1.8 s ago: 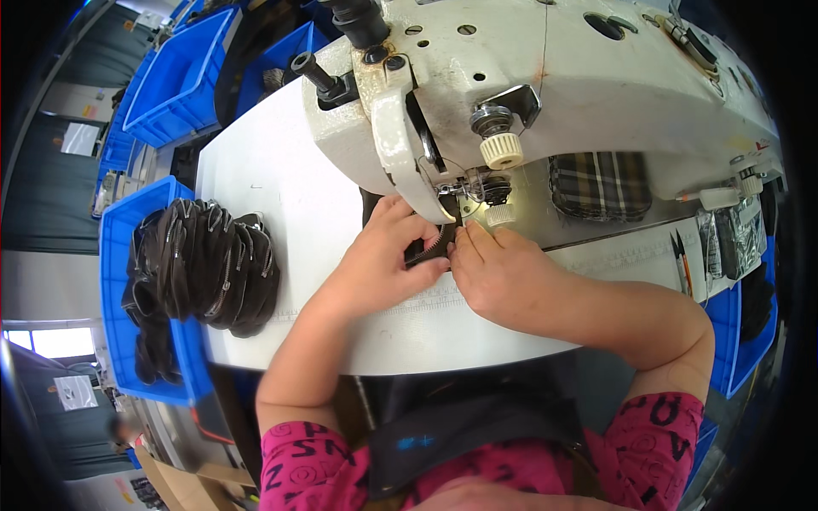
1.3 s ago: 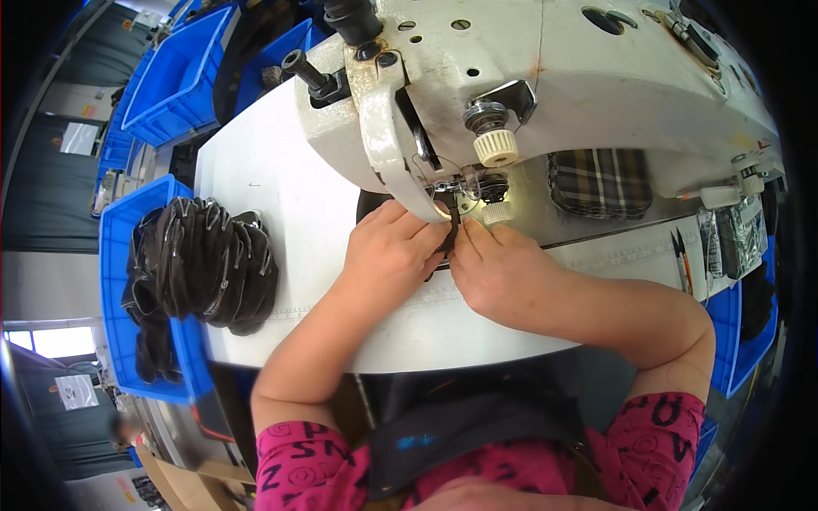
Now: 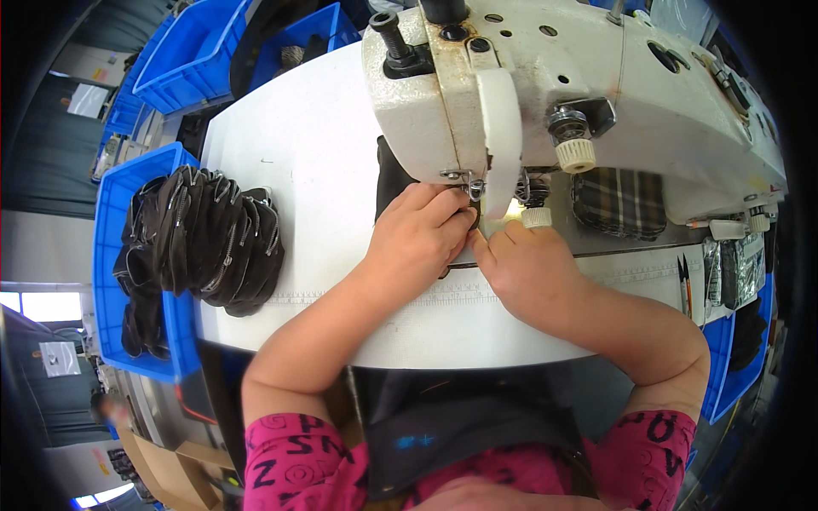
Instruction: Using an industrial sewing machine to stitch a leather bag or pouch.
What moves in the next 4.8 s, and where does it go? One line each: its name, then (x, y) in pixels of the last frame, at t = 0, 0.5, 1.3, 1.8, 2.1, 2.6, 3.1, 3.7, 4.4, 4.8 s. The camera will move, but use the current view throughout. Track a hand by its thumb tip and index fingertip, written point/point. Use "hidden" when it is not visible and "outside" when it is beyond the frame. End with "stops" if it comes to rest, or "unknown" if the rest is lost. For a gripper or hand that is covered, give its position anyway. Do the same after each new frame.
black zippered pouch with plaid lining: (415, 198) (413, 200) (409, 188) (407, 186) (399, 186) (395, 190) (392, 192) (401, 199) (398, 208) (397, 205)
left hand: (457, 234)/(469, 213) (455, 234)/(472, 214) (448, 225)/(469, 205) (451, 223)/(468, 208) (459, 224)/(471, 203) (452, 227)/(465, 206) (460, 214)/(467, 195) (435, 221)/(447, 209) (448, 229)/(438, 223) (457, 218)/(462, 204)
right hand: (496, 269)/(488, 248) (496, 264)/(483, 238) (501, 248)/(475, 213) (497, 248)/(474, 218) (503, 244)/(478, 210) (497, 249)/(476, 219) (502, 245)/(479, 214) (488, 254)/(465, 232) (483, 257)/(465, 232) (482, 255)/(472, 239)

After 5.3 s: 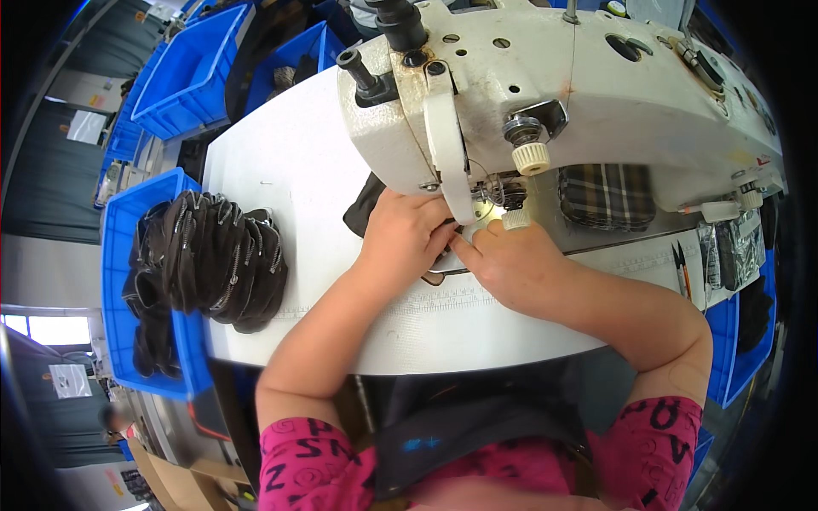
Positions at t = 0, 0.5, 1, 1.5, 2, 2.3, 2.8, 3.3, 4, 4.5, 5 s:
black zippered pouch with plaid lining: (394, 215) (393, 213) (391, 214) (394, 223) (395, 218) (408, 225) (407, 226) (408, 233) (407, 227) stops
left hand: (452, 227)/(461, 214) (446, 240)/(465, 216) (450, 236)/(461, 212) (433, 242)/(451, 218) (436, 252)/(448, 243) (438, 274)/(443, 236) (427, 250)/(438, 219) (450, 246)/(457, 230) (453, 255)/(462, 239) (456, 255)/(466, 240) (454, 245)/(463, 230)
right hand: (481, 263)/(471, 249) (486, 265)/(467, 243) (494, 256)/(471, 228) (485, 270)/(464, 242) (477, 276)/(458, 244) (481, 276)/(463, 243) (467, 278)/(451, 247) (479, 283)/(471, 253) (473, 288)/(469, 268) (476, 286)/(473, 265) (488, 283)/(478, 256)

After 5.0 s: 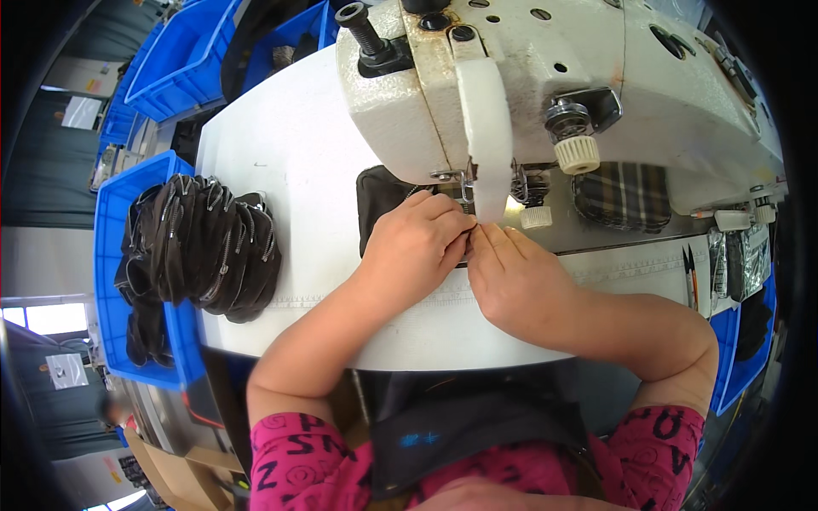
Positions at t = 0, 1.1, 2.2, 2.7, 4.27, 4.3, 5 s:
left hand: (459, 235)/(469, 220) (463, 227)/(468, 212) (463, 236)/(470, 217) (459, 220)/(467, 203) (459, 214)/(458, 204) stops
right hand: (493, 277)/(484, 248) (495, 262)/(489, 247) (498, 262)/(486, 241) (501, 248)/(490, 232) (499, 242)/(484, 220) (498, 242)/(485, 222) (501, 248)/(501, 245)

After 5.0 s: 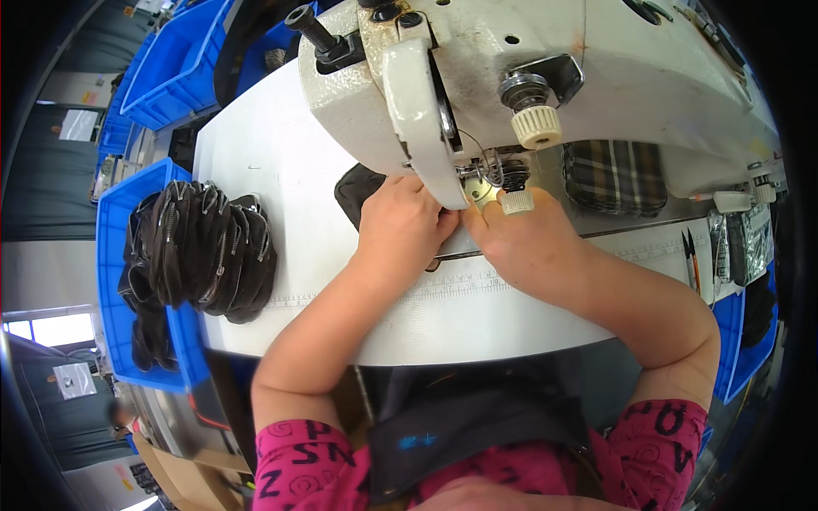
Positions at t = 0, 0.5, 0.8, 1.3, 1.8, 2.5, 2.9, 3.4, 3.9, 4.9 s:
black zippered pouch with plaid lining: (383, 202) (388, 199) (390, 195) (391, 199) (393, 204) (416, 213) (415, 224) (414, 230) stops
left hand: (448, 204)/(449, 193) (443, 224)/(455, 203) (442, 228)/(455, 202) (446, 223)/(458, 198) (447, 214)/(449, 191) (439, 185)/(438, 177) (415, 178)/(395, 156) (425, 185)/(408, 175) (423, 188)/(406, 184) (418, 194)/(418, 176)
right hand: (495, 238)/(494, 236) (502, 232)/(492, 217) (504, 230)/(477, 196) (505, 221)/(480, 191) (499, 237)/(481, 207) (480, 214)/(465, 202) (481, 231)/(467, 216) (481, 236)/(464, 214) (485, 233)/(468, 218) (479, 253)/(461, 235)

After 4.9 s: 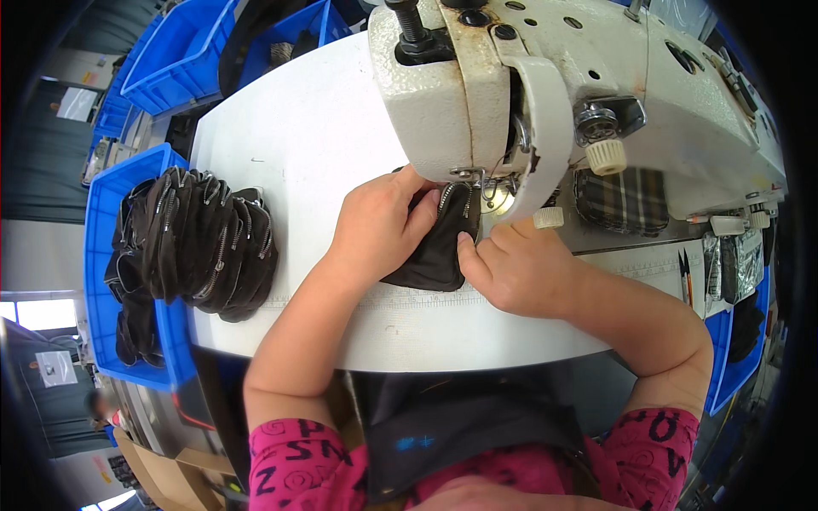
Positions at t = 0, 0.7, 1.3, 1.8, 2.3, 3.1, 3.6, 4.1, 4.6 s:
black zippered pouch with plaid lining: (428, 236) (434, 236) (434, 207) (434, 197) (431, 212) hidden hidden hidden hidden
plaid fabric panel: (621, 199) (621, 199) (621, 199) (621, 199) (621, 199) (611, 159) (504, 282) (448, 291) (451, 285)
black zippered pouch piece: hidden hidden hidden hidden (173, 217) (173, 217) (176, 208) (135, 206) (429, 359)
left hand: (431, 201)/(432, 183) (459, 252)/(467, 218) (451, 213)/(456, 185) (455, 202)/(457, 182) (442, 222)/(453, 197) (265, 373)/(263, 365) (165, 225)/(162, 224) (136, 292)/(121, 295) (368, 383)/(367, 350)
right hand: (487, 263)/(472, 244) (498, 279)/(498, 272) (504, 248)/(488, 222) (499, 238)/(489, 222) (555, 206)/(549, 188) (622, 158)/(625, 155) (524, 285)/(528, 283) (400, 345)/(390, 307) (445, 374)/(430, 339)

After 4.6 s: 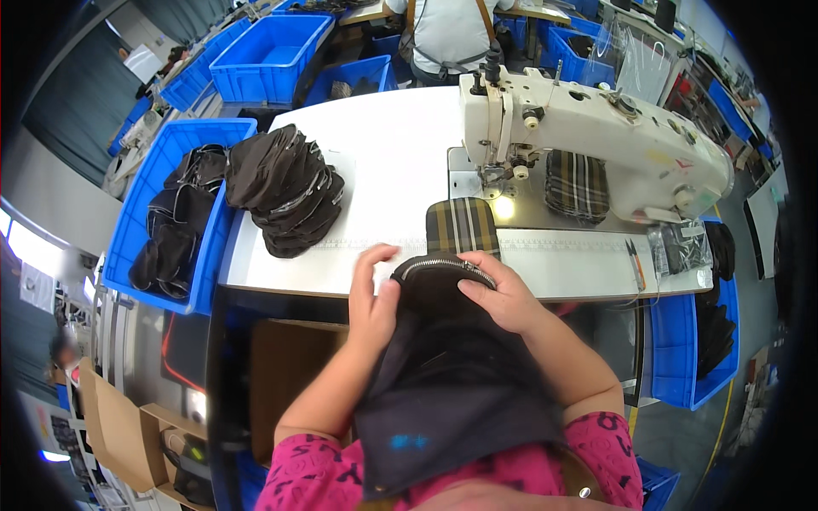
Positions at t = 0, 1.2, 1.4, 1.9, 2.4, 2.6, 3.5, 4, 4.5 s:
black zippered pouch piece: (441, 289) (449, 320) (454, 315) (432, 296) (441, 297) (432, 292) (425, 247) stops
left hand: (402, 279)/(402, 264) (421, 321)/(424, 322) (418, 316)/(425, 312) (380, 251)/(407, 253) (452, 265)/(450, 267) (440, 249)/(438, 251) (453, 209)/(452, 208) (448, 211)/(450, 205) (450, 206)/(447, 203)
right hand: (456, 286)/(447, 260) (479, 281)/(483, 278) (480, 281)/(475, 270) (470, 312)/(464, 317) (471, 297)/(466, 290) (485, 258)/(487, 242) (470, 249)/(472, 240) (473, 262)/(466, 248) (474, 258)/(467, 241)

